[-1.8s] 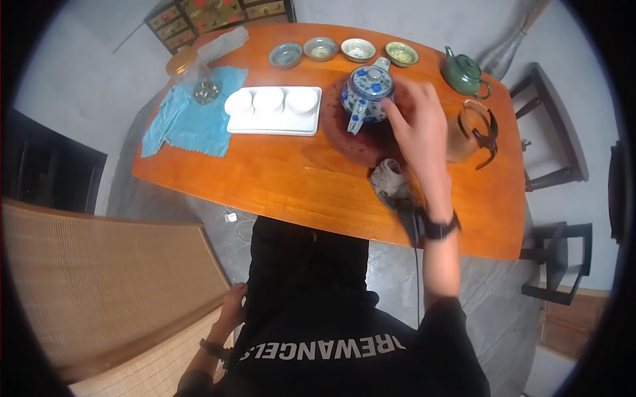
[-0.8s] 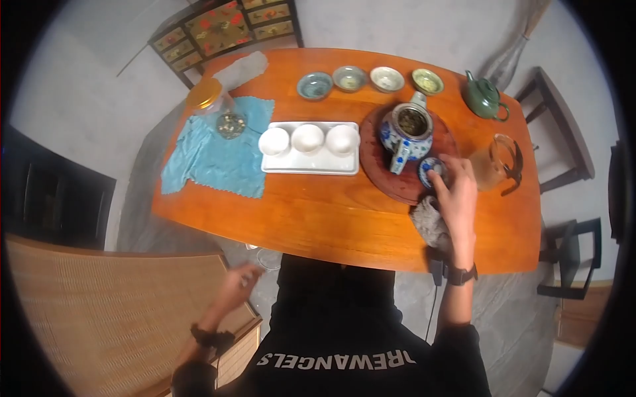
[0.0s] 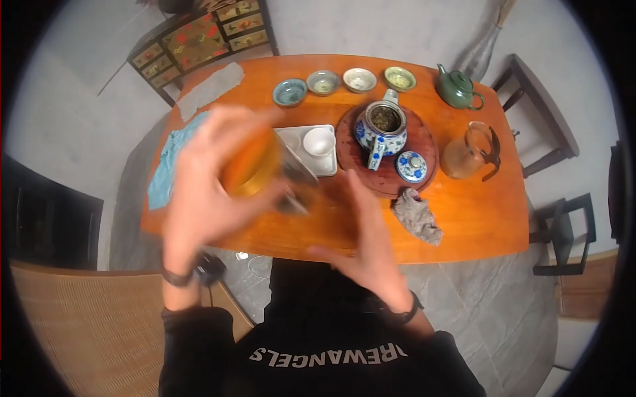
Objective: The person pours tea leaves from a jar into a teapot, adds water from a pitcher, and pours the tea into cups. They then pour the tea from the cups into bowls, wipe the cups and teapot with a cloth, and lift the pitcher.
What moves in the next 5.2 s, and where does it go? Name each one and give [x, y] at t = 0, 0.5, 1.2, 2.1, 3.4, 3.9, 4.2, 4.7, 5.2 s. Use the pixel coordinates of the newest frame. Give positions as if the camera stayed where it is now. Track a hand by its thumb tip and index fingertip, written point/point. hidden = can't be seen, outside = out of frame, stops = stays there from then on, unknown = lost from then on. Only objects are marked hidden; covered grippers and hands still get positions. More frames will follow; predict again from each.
clear jar of tea leaves: [283, 182] [384, 204] [442, 118] [331, 220] [205, 118] stops
gold jar lid: [249, 162] [291, 193] [315, 217] [285, 202] [188, 100] stops
glass pitcher with black handle: [470, 152] [470, 152] [470, 152] [470, 152] [469, 152] [448, 113] [432, 105] [416, 98] [416, 92]
left hand: [272, 180]/[272, 114] [293, 207]/[293, 168] [316, 227]/[315, 201] [286, 226]/[287, 173] [233, 188]/[238, 189] [225, 141]/[230, 145] [232, 145]/[234, 152] [236, 145]/[238, 154] [239, 146]/[241, 153]
right hand: [321, 242]/[349, 177] [362, 236]/[411, 189] [447, 157]/[460, 96] [344, 258]/[354, 193] [498, 155]/[494, 153] [477, 102]/[475, 92] [449, 90]/[446, 83] [423, 82]/[421, 75] [422, 78]/[421, 71]

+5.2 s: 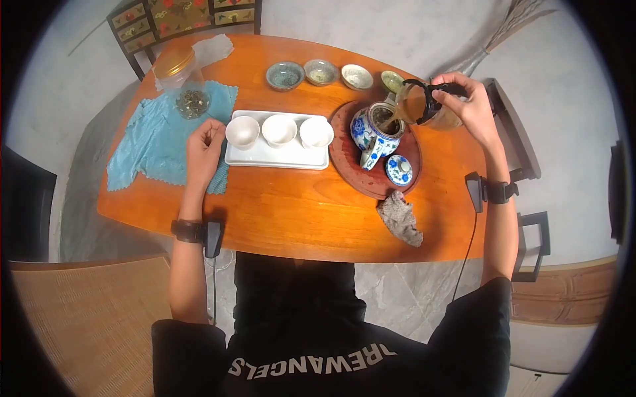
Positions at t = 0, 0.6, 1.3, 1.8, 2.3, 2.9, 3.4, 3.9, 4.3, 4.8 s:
blue and white floral teapot: [377, 130] [377, 130] [377, 130] [377, 130] [377, 130] [386, 134] [387, 132] [398, 132] [394, 126] [380, 125]
blue and white teapot lid: [399, 170] [399, 170] [399, 170] [413, 132] [383, 119] [396, 125] [399, 120] [408, 115] [387, 105] [363, 112]
glass pitcher with black handle: [429, 104] [457, 145] [429, 174] stops
left hand: [223, 125]/[224, 134] [222, 125]/[222, 135] [217, 123]/[220, 134] [219, 124]/[221, 132] [221, 124]/[223, 133] [223, 124]/[224, 132] [222, 125]/[224, 133] [374, 167]/[385, 129] [390, 174]/[371, 118] [379, 185]/[348, 130]
right hand: [437, 92]/[436, 86] [485, 144]/[479, 137] [461, 172]/[463, 164] [419, 137]/[420, 128] [391, 121]/[395, 108] [402, 157]/[419, 132] [402, 128]/[411, 117] [418, 120]/[419, 108] [399, 106]/[397, 88] [369, 113]/[367, 93]

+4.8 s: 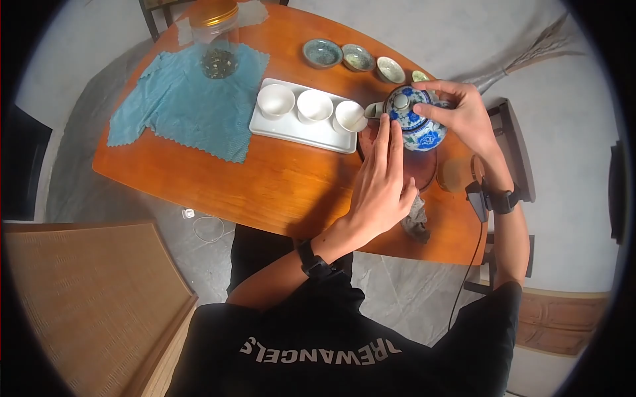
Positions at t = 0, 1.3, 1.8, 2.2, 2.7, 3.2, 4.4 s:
blue and white floral teapot: [415, 121] [392, 91] [369, 77] [358, 60] [386, 70] [399, 26] [431, 38]
blue and white teapot lid: [404, 105] [373, 76] [350, 57] [325, 48] [369, 42] [378, 5] [416, 18]
left hand: [408, 178]/[393, 120] [391, 156]/[364, 93] [369, 138]/[338, 75] [358, 134]/[319, 73] [378, 111]/[358, 50] [403, 69]/[366, 14] [430, 79]/[403, 24]
right hand: [416, 109]/[414, 89] [391, 78]/[387, 56] [369, 53]/[364, 36] [342, 41]/[334, 22] [396, 40]/[390, 33] [389, 1]/outside [423, 13]/[423, 7]

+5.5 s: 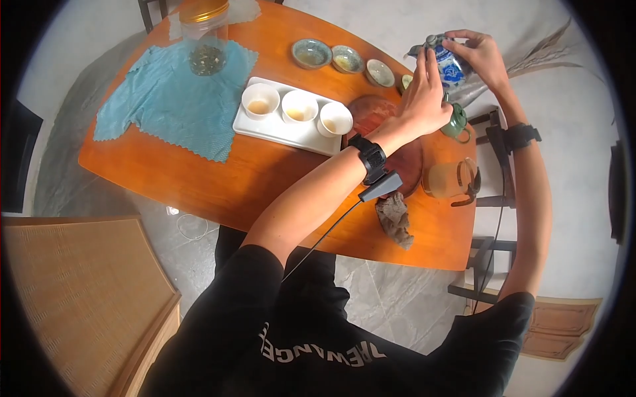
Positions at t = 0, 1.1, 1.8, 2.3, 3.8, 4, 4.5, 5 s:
blue and white floral teapot: [446, 65] [468, 85] [468, 68] [442, 75] [462, 87] [443, 126] [404, 144] [405, 148]
blue and white teapot lid: [437, 45] [458, 66] [452, 55] [426, 68] [457, 74] [456, 108] [418, 132] [418, 140]
left hand: [446, 106]/[425, 49] [467, 115]/[451, 66] [471, 103]/[444, 59] [452, 95]/[418, 73] [463, 93]/[445, 76] [444, 105]/[441, 92] [322, 51]/[328, 27] [270, 119]/[259, 76]
right hand: [445, 42]/[446, 36] [468, 60]/[467, 61] [455, 44]/[457, 41] [426, 58]/[429, 58] [469, 75]/[463, 73] [467, 124]/[460, 112] [422, 161]/[420, 152] [400, 177]/[420, 164]

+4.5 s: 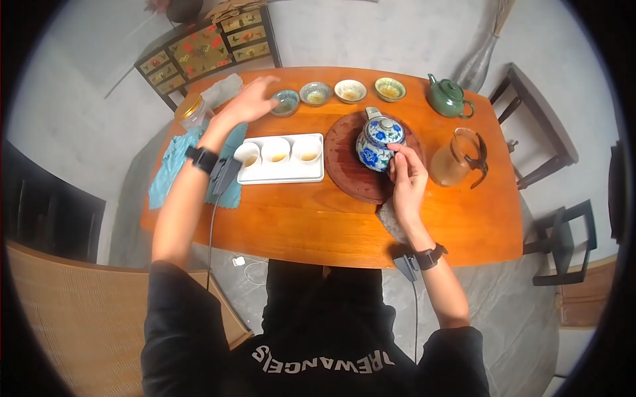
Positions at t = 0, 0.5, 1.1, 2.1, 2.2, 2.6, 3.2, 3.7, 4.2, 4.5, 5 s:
small white cup: [247, 155] [246, 155] [260, 139] [239, 154] [240, 154] stops
small white cup: [276, 151] [276, 151] [276, 151] [276, 151] [276, 151] [276, 151] [276, 151] [276, 151] [276, 151] [274, 146] [346, 163]
small white cup: [307, 149] [307, 149] [307, 149] [293, 142] [292, 142] [281, 144] [293, 138] [306, 147] [304, 149] stops
left hand: [276, 102]/[277, 79] [258, 167]/[243, 139] [259, 153]/[266, 123] [246, 164]/[238, 137] [248, 164]/[238, 139] [249, 165]/[239, 140] [249, 167]/[237, 143] [254, 169]/[244, 146] stops
right hand: [396, 154]/[389, 147] [360, 179]/[371, 159] [303, 167]/[318, 136] [302, 158]/[298, 128] [302, 158]/[296, 127] [297, 155]/[281, 129] [296, 151]/[297, 125] [303, 161]/[322, 136] [278, 171]/[288, 126] [266, 164]/[272, 130] [334, 183]/[339, 147]

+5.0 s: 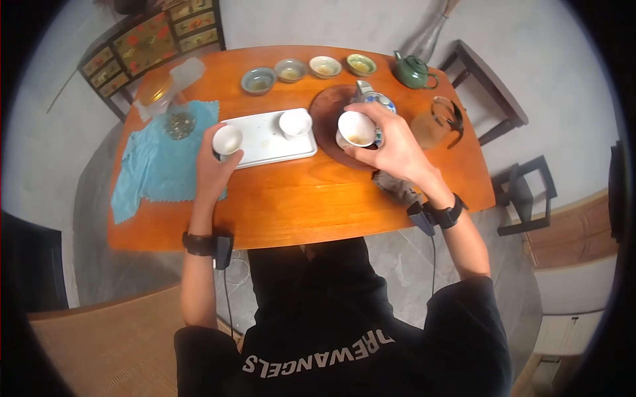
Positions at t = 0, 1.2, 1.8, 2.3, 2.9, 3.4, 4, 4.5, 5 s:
small white cup: [356, 130] [461, 88] [378, 58] [250, 126] [256, 129] [261, 129] stops
blue-grey ceramic bowl: [258, 80] [258, 80] [258, 80] [258, 80] [258, 80] [258, 80] [258, 80] [264, 77] [280, 61]
yellow-green ceramic bowl: [361, 65] [361, 65] [361, 65] [361, 65] [361, 65] [361, 65] [361, 65] [357, 62] [335, 48]
left hand: [240, 152]/[227, 127] [236, 150]/[227, 126] [238, 153]/[227, 126] [241, 153]/[227, 126] [241, 152]/[223, 118] [220, 145]/[213, 115] [264, 96]/[262, 58] [272, 94]/[257, 66] [274, 75]/[276, 46]
right hand: [350, 149]/[350, 115] [461, 90]/[474, 93] [384, 53]/[382, 51] [259, 142]/[243, 118] [261, 148]/[248, 118] [301, 65]/[298, 43] [356, 77]/[365, 49] [350, 75]/[362, 54] [343, 63]/[336, 32]

